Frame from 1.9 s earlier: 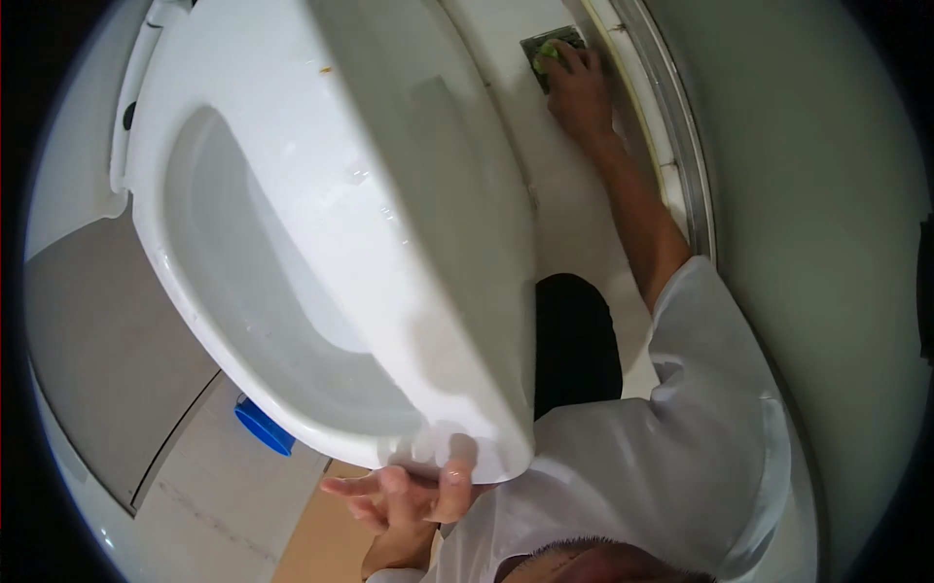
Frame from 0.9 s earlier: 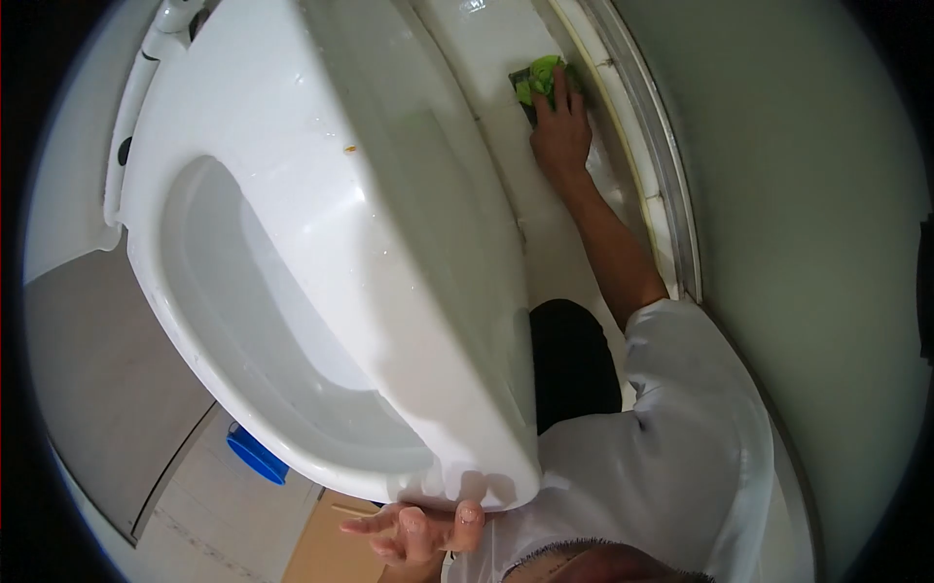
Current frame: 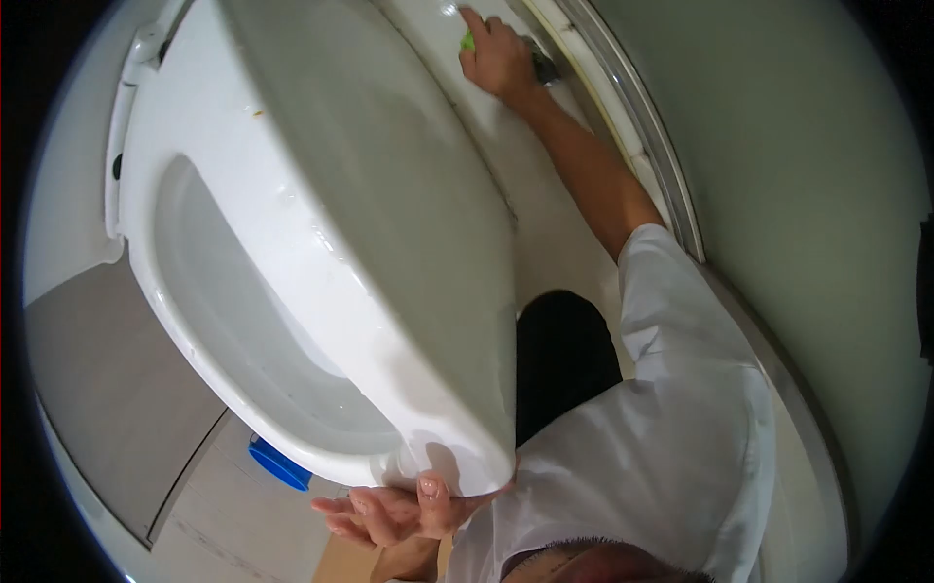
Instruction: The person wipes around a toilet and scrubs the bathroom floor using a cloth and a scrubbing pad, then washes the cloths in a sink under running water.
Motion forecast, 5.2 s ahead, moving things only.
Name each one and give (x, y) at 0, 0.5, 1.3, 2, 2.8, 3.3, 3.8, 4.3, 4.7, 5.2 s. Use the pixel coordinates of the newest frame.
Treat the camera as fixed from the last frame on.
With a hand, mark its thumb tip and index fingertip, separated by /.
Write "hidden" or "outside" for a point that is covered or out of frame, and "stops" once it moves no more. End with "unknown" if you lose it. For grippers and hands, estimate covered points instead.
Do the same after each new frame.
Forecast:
green cloth: (470, 42) (406, 45) (387, 370) outside hidden hidden hidden (79, 443) (77, 442) (85, 460)
left hand: (489, 462)/(435, 477) (463, 476)/(431, 480) outside/(263, 576) outside/(244, 582) unknown
right hand: (471, 50)/(464, 23) (417, 51)/(405, 34) (549, 284)/(548, 259) outside unknown

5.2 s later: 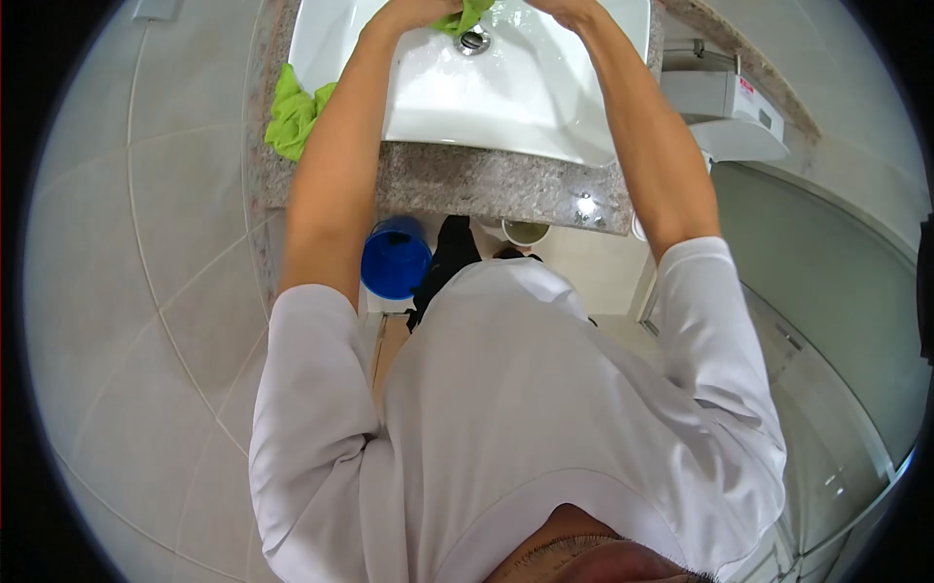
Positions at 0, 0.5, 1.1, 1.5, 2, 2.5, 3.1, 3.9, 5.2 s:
green cloth: (464, 16) (474, 15) (473, 9) (472, 5) (462, 13) hidden hidden hidden (724, 124)
right hand: outside outside outside outside outside (456, 13)/(454, 17) (467, 11)/(477, 2) outside (755, 139)/(746, 127)

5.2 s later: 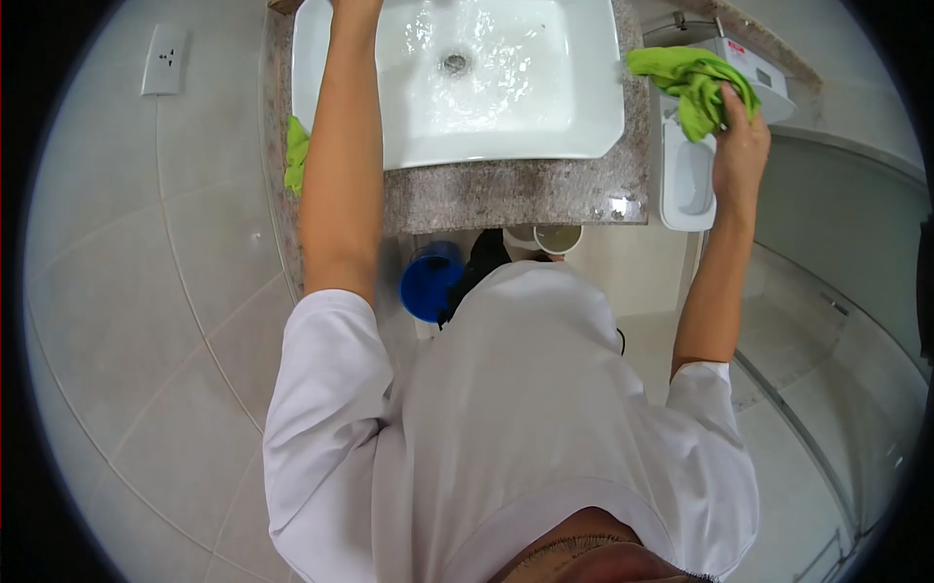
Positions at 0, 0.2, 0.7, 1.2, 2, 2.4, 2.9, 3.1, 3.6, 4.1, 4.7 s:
green cloth: (698, 85) (729, 131) (737, 197) (688, 198) (609, 153) (572, 109) (602, 70) (614, 66) (590, 69) (597, 105) (548, 104)
left hand: outside (413, 21)/(406, 24) (617, 151)/(617, 146) (688, 228)/(686, 225) (605, 145)/(598, 145) (581, 109)/(573, 96) (618, 79)/(621, 72) (629, 81)/(629, 78) (598, 71)/(606, 62) (603, 110)/(611, 102) (554, 107)/(546, 99)
right hand: (731, 91)/(722, 82) (764, 134)/(751, 121) (758, 197)/(753, 189) (694, 197)/(689, 197) (713, 160)/(719, 154) (713, 145)/(724, 138) (709, 142)/(718, 136) (708, 141)/(717, 136) (715, 148)/(726, 146) (706, 141)/(717, 136) (706, 140)/(715, 133)

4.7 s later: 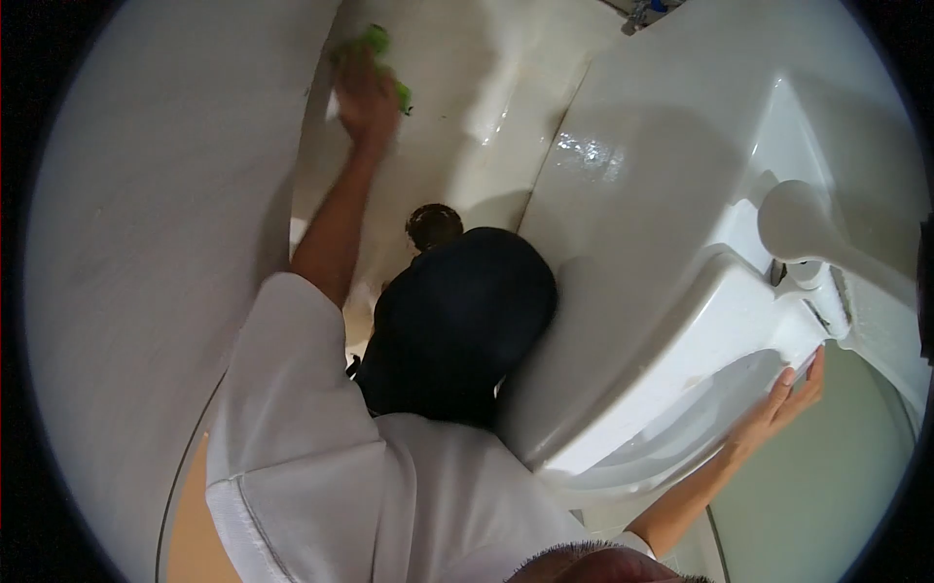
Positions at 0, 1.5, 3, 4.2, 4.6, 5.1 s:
green cloth: (376, 61) (565, 82) (430, 118) (446, 249) (527, 357) (496, 433)
left hand: (394, 72)/(373, 46) (542, 131)/(562, 102) (451, 123)/(449, 102) (444, 263)/(446, 241) (516, 356)/(523, 342) (484, 422)/(495, 413)
right hand: (793, 363)/(820, 343) (790, 359)/(820, 340) (791, 345)/(830, 335) (765, 324)/(801, 312) (767, 316)/(803, 300) (810, 348)/(835, 330)

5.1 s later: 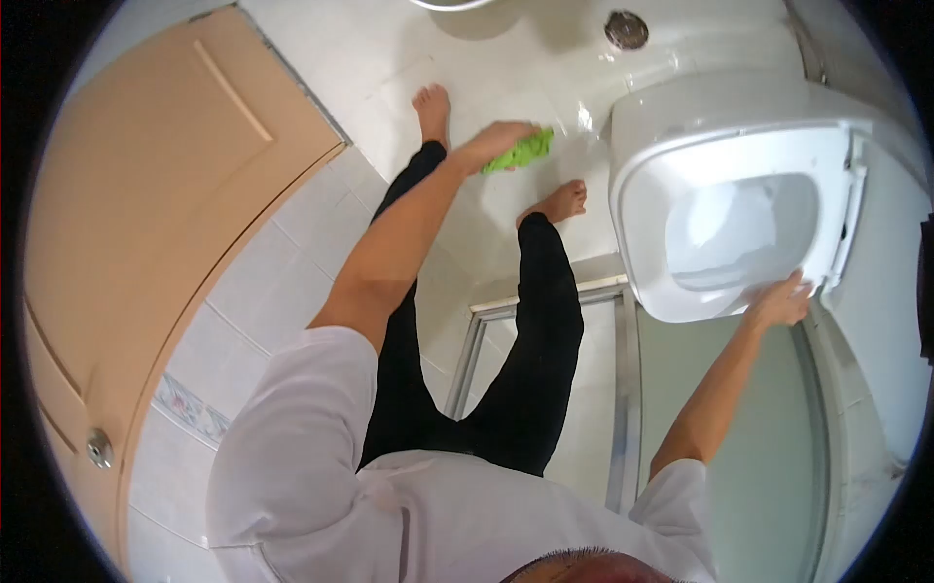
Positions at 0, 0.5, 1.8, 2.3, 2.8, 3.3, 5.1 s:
green cloth: (521, 149) (439, 191) (406, 62) (365, 12) outside hidden (373, 174)
left hand: (531, 122)/(532, 135) (435, 181)/(443, 175) (397, 58)/(407, 53) (354, 17)/(364, 17) outside outside (368, 179)/(377, 170)
right hand: (793, 261)/(808, 277) (444, 64)/(450, 58) outside outside outside outside (359, 41)/(345, 32)

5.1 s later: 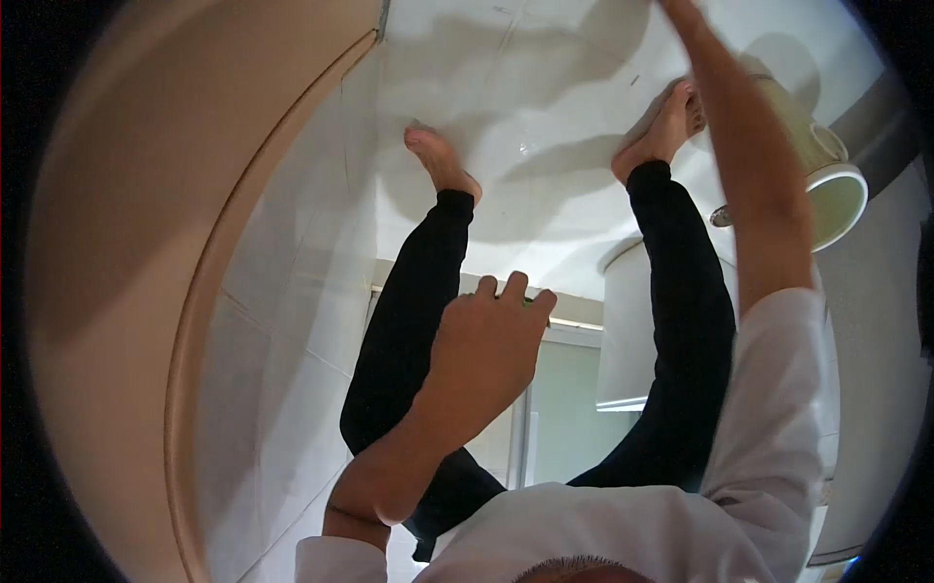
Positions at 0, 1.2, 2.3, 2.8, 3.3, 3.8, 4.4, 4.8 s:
green cloth: (525, 302) hidden hidden (494, 348) hidden hidden (497, 326) (663, 384)
black scrubbing pad: hidden (523, 43) hidden (492, 176) (508, 209) (538, 233) (566, 256) (580, 269)
left hand: (526, 321)/(531, 293) (523, 321)/(524, 310) (485, 346)/(491, 328) (482, 347)/(487, 334) (479, 330)/(488, 322) (478, 331)/(487, 324) (502, 329)/(501, 313) (654, 399)/(658, 387)
right hand: outside (530, 32)/outside (498, 52)/(506, 13) (493, 201)/(483, 177) (489, 220)/(497, 191) (586, 114)/(626, 97) (647, 86)/(693, 75) (571, 249)/(588, 258)

